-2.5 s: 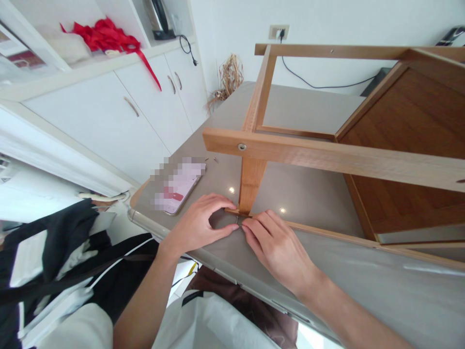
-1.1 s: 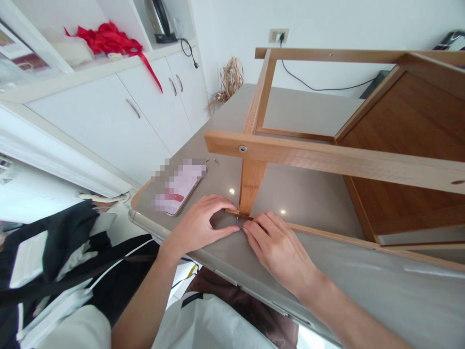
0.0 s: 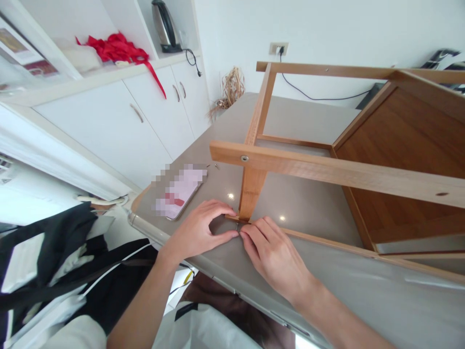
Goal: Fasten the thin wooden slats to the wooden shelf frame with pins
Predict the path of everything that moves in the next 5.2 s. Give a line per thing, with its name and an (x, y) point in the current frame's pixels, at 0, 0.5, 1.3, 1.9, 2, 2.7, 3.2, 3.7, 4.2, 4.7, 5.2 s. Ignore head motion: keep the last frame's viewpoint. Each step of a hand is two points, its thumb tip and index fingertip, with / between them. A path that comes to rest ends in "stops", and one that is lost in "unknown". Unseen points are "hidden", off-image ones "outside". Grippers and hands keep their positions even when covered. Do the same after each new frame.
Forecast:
right hand: (246, 235)/(242, 237) (252, 234)/(247, 232) (252, 239)/(250, 244) (251, 238)/(246, 240) (251, 238)/(247, 239) (250, 237)/(245, 238) (249, 236)/(244, 236) (248, 234)/(243, 235) (252, 237)/(248, 243) (252, 239)/(247, 240) (251, 237)/(247, 239)

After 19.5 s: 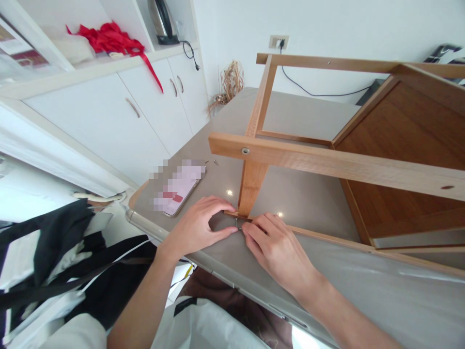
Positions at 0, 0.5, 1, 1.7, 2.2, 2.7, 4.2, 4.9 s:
right hand: (249, 233)/(245, 235) (247, 231)/(242, 231) (249, 230)/(245, 232) (250, 232)/(247, 236) (250, 234)/(247, 236) (250, 234)/(245, 232) (244, 230)/(240, 227) (245, 233)/(240, 232)

